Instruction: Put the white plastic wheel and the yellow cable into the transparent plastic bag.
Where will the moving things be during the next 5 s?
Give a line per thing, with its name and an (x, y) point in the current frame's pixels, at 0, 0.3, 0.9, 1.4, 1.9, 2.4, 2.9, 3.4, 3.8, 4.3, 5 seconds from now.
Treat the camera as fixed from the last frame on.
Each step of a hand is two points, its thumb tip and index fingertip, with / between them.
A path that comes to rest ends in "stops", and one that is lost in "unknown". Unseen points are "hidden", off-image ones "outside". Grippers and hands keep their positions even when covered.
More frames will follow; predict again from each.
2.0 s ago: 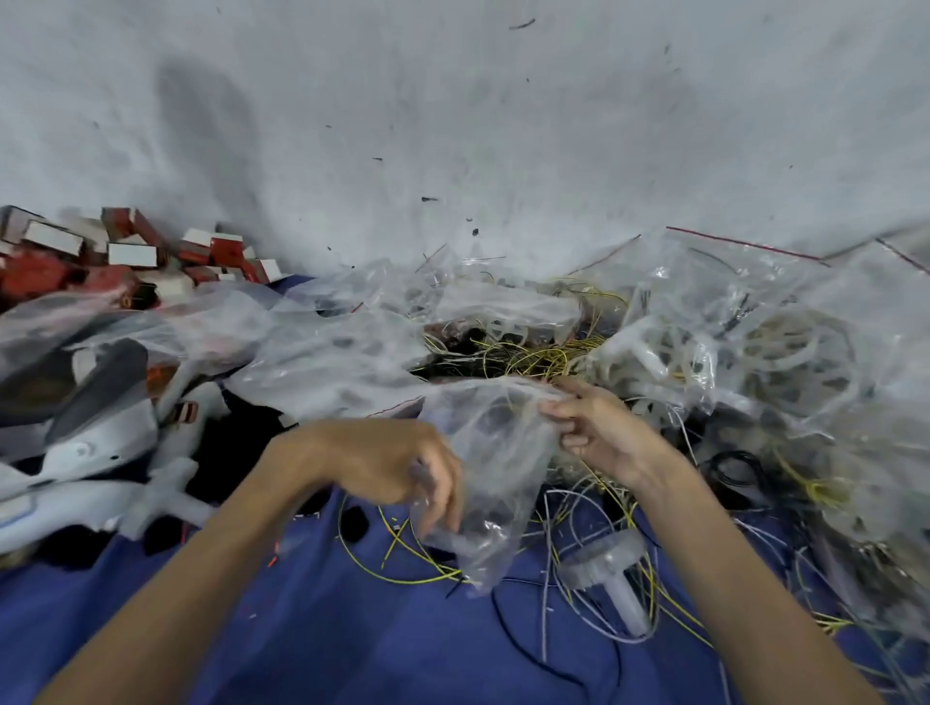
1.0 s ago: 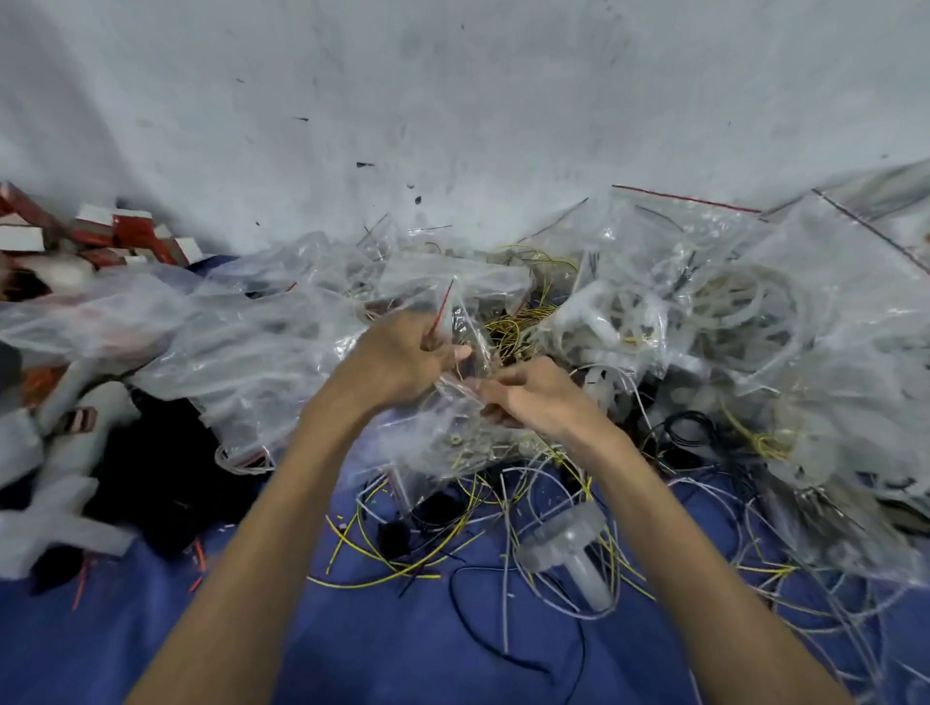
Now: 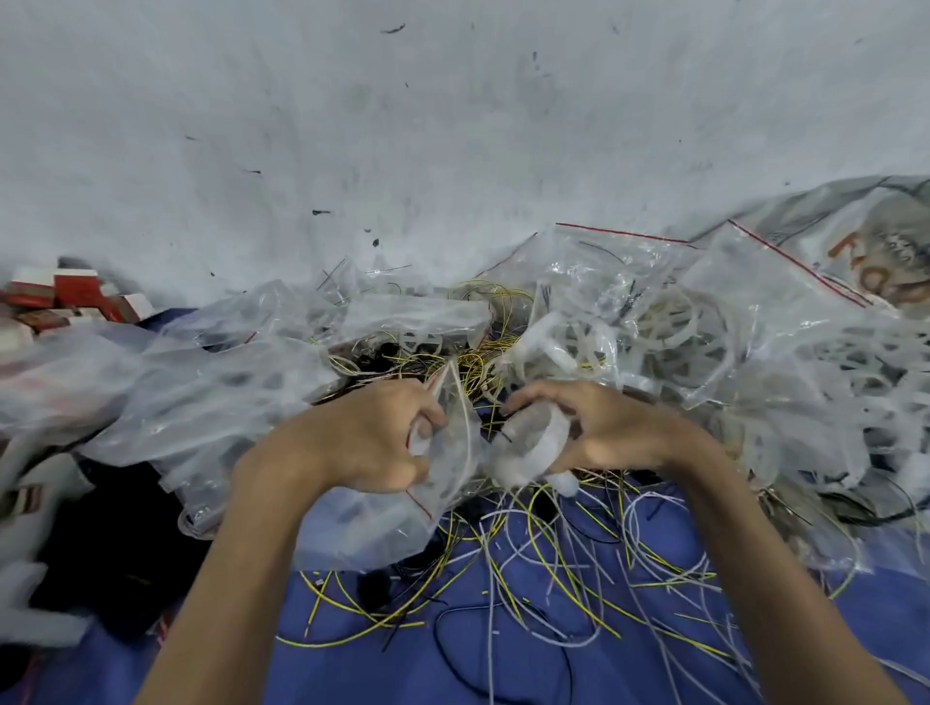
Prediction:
transparent zip bag with red seal: (389, 494) (393, 497) (426, 497) (420, 470) (412, 469) (423, 469) (423, 469) (407, 444) (402, 483) (420, 458) (441, 443)
white plastic wheel: (529, 445) (488, 404) (463, 428) (391, 500) (379, 500) (380, 509) (381, 507) (369, 498) hidden hidden hidden
white plastic wheel: hidden hidden hidden hidden hidden (628, 402) (524, 326) (519, 372) (464, 408) (427, 465) (413, 478)
left hand: (433, 459)/(453, 424) (433, 448)/(447, 434) (467, 434)/(500, 389) (429, 434)/(453, 383) (422, 431)/(445, 384) (430, 437)/(456, 386) (448, 438)/(473, 404) (405, 404)/(426, 344) (434, 430)/(463, 354) (436, 398)/(462, 346) (420, 377)/(446, 337)
right hand: (526, 469)/(494, 407) (474, 422)/(453, 406) (457, 460)/(452, 462) (531, 379)/(527, 382) (566, 407)/(555, 367) (623, 359)/(605, 355) (548, 328)/(530, 318) (534, 388)/(505, 368) (486, 380)/(504, 428) (462, 404)/(454, 413) (647, 451)/(644, 437)

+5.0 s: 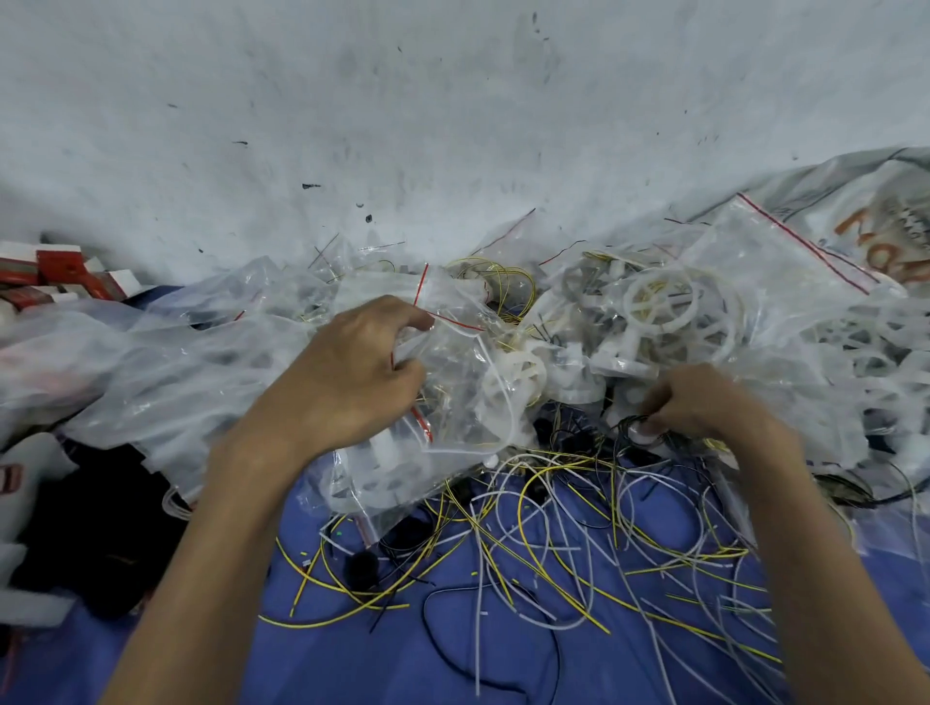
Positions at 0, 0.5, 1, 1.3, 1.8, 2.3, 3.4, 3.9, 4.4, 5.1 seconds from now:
transparent zip bag with red seal: (429, 422) (427, 422) (411, 465) (422, 473) (407, 434) (447, 435) (343, 480) (332, 484) (319, 488) (310, 483)
white plastic wheel: hidden hidden hidden hidden hidden (387, 498) (248, 550) (238, 555) (246, 548) (245, 548)
white plastic wheel: (400, 458) (394, 460) (404, 480) (415, 491) (417, 466) (445, 464) (302, 514) (300, 518) (310, 515) (308, 518)
black cable bundle: (634, 436) (615, 350) (461, 421) (452, 426) (438, 434) (424, 440) (295, 499) (285, 505) hidden hidden
small black round part: hidden hidden hidden hidden hidden hidden (468, 478) (491, 457) (331, 526) (323, 519)
left hand: (406, 353)/(434, 312) (409, 351)/(443, 313) (452, 395)/(481, 334) (468, 412)/(518, 346) (462, 341)/(473, 290) (413, 426)/(398, 439) (353, 421)/(362, 405) (337, 416)/(357, 404) (325, 392)/(371, 368) (278, 386)/(336, 363)
right hand: (643, 431)/(640, 417) (614, 322)/(601, 331) (447, 415)/(431, 431) (431, 412)/(430, 404) (423, 424)/(455, 422) (515, 426)/(499, 395) (457, 493)/(455, 482) (496, 441)/(481, 443) (461, 396)/(426, 397) (589, 497)/(559, 473)

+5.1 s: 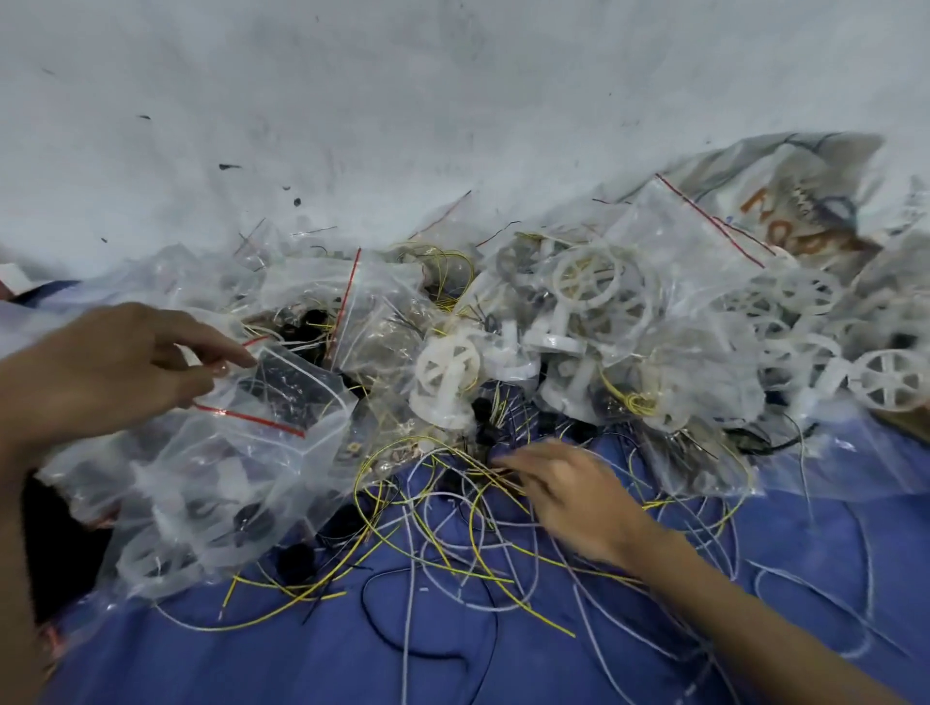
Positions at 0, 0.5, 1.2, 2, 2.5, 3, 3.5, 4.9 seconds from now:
transparent zip bag with red seal: (232, 480) (240, 480) (238, 474) (243, 477) (238, 476) (237, 478) (228, 484) (270, 486)
clear bag with yellow wire and wheel: (639, 395) (627, 358) (585, 334) (572, 328) (560, 357) stops
small clear bag of parts: (695, 458) (695, 458) (695, 458) (695, 458) (695, 458) (695, 458) (718, 546) (715, 529)
left hand: (191, 381)/(254, 352) (206, 378)/(273, 348) (229, 382)/(289, 346) (230, 379)/(292, 344) (220, 378)/(283, 345) (229, 377)/(288, 343) (229, 373)/(283, 346) (314, 392)/(328, 401)
right hand: (525, 469)/(497, 449) (591, 360)/(584, 375) (594, 378)/(593, 382) (566, 361)/(562, 315) (650, 465)/(630, 410) (634, 407)/(618, 419) (617, 496)/(629, 478) (427, 323)/(418, 303)

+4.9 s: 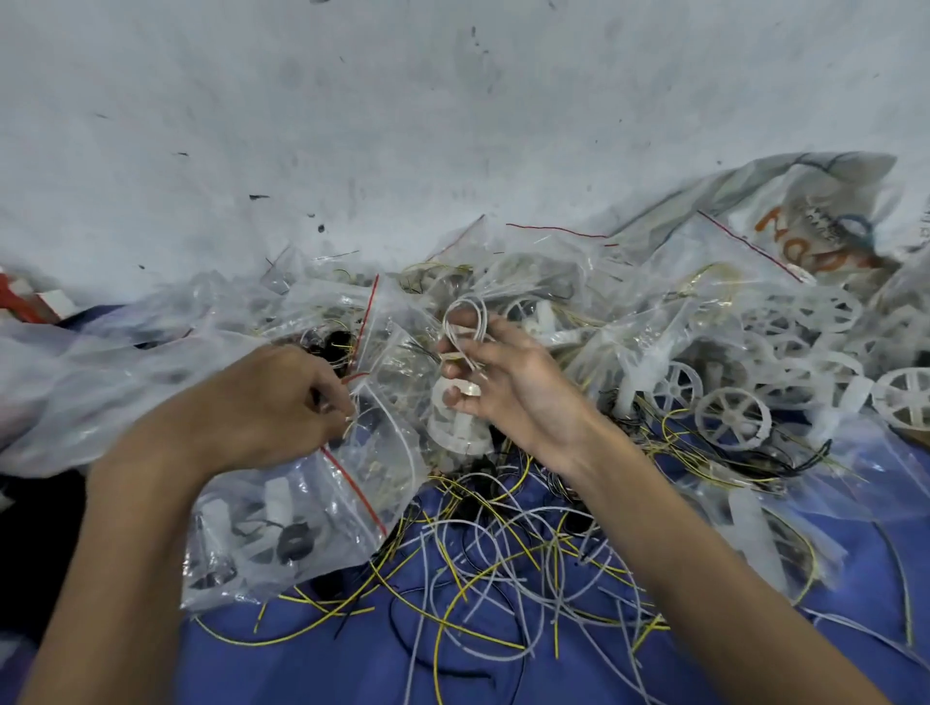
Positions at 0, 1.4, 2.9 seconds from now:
transparent zip bag with red seal: (305, 501) (333, 474) (326, 469)
white plastic wheel: (212, 560) (253, 533) (252, 527)
white plastic wheel: (276, 531) (310, 505) (309, 500)
small black round part: (295, 542) (327, 515) (324, 510)
left hand: (345, 411)/(359, 420) (348, 394)/(379, 379) (335, 397)/(363, 382)
right hand: (451, 345)/(443, 328) (682, 414)/(684, 423) (586, 485)/(575, 463)

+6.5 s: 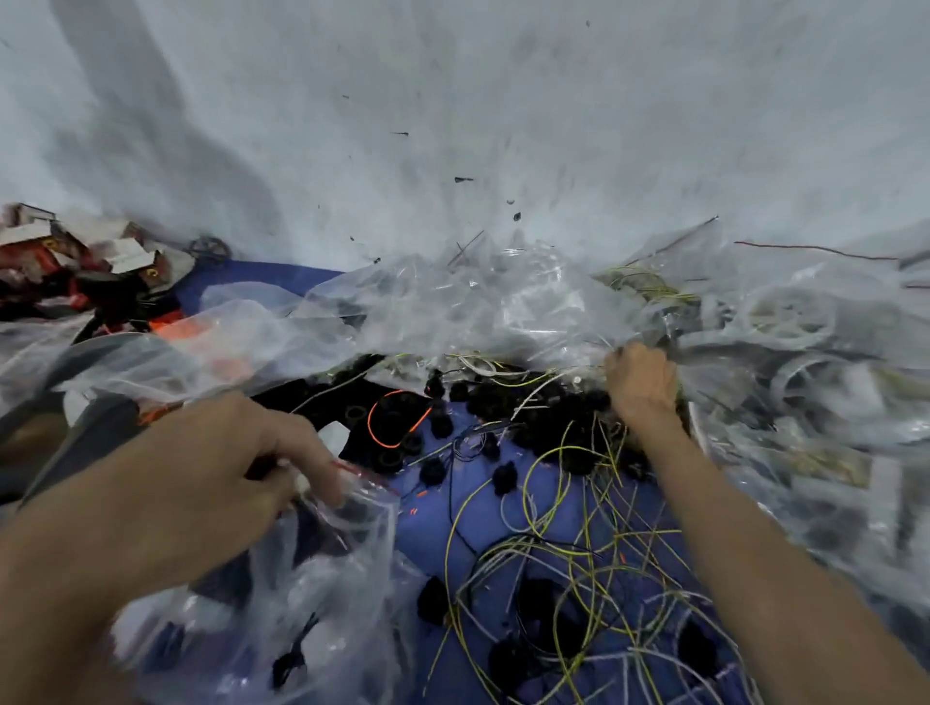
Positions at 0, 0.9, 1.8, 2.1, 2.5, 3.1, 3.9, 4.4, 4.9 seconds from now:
transparent zip bag with red seal: (291, 596) (402, 566) (456, 565) (465, 564) (460, 557) (461, 550) (446, 553) (456, 543) (451, 557)
white plastic wheel: hidden (408, 602) (429, 585) stops
yellow and black cable bundle: hidden hidden hidden hidden hidden hidden hidden (659, 364) (777, 325)
small clear bag of parts: hidden (807, 630) (853, 602) (887, 635) (878, 638) stops
off-white spoked plastic wheel: (663, 415) (663, 415) (663, 415) (663, 415) (663, 415) (648, 413) (614, 517) stops
left hand: (258, 472)/(315, 502) (374, 465)/(418, 482) (495, 437)/(526, 457) (506, 436)/(533, 456) (499, 434)/(523, 450) (484, 431)/(515, 435) (462, 430)/(499, 442) (481, 423)/(516, 432) (484, 429)/(517, 445)
right hand: (626, 356)/(628, 372) (723, 555)/(703, 482) (767, 558)/(738, 501) (798, 536)/(768, 531) (755, 453)/(755, 415) (620, 392)/(660, 374) (670, 420)/(638, 405) (689, 358)/(680, 354) (877, 263)/(858, 273)

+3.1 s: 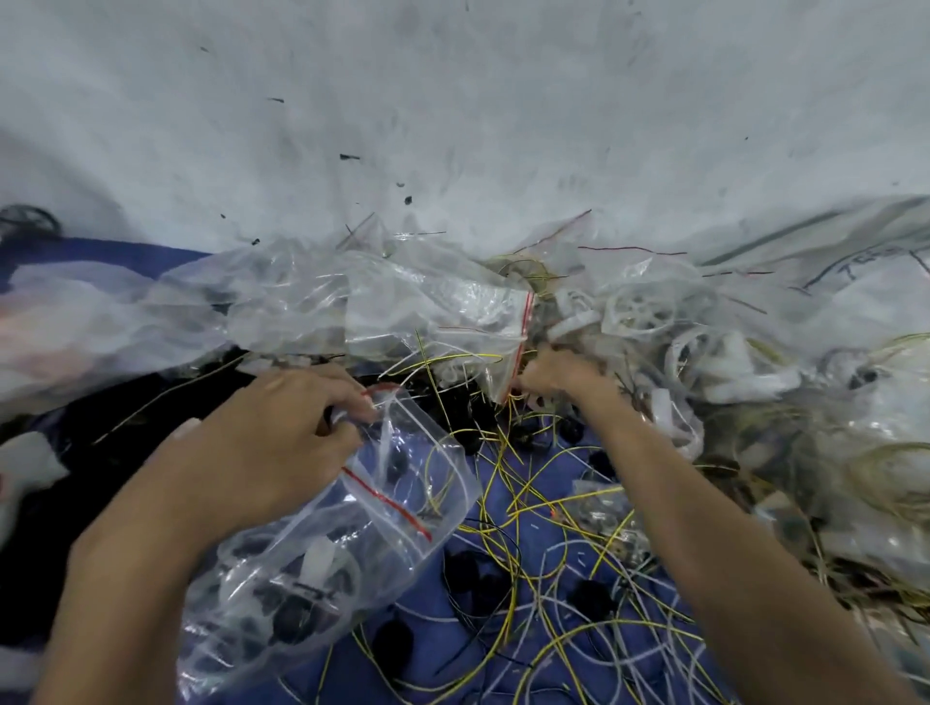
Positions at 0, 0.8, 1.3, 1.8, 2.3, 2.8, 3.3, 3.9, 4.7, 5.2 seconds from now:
transparent zip bag with red seal: (337, 541) (318, 546) (329, 534) (323, 549) (299, 560) (353, 554) (327, 571) stops
yellow and black cable bundle: hidden hidden (539, 343) (625, 300) (658, 454) (669, 436) (677, 466) (628, 450) (554, 444) (576, 476)
off-white spoked plastic wheel: (532, 390) (495, 487) stops
left hand: (358, 413)/(391, 415) (333, 413)/(370, 422) (352, 404)/(390, 411) (356, 409)/(390, 423) (308, 401)/(341, 420) (433, 388)/(419, 360) (651, 476)/(640, 484) (625, 477)/(651, 486) (518, 434)/(534, 435) (498, 440)/(548, 436)
right hand: (506, 371)/(542, 353) (542, 391)/(514, 379) (564, 336)/(557, 333) (696, 244)/(682, 252) (726, 419)/(702, 415) (744, 382)/(727, 409) (709, 426)/(708, 449) (679, 427)/(652, 414) (781, 474)/(773, 459) (673, 436)/(664, 463)

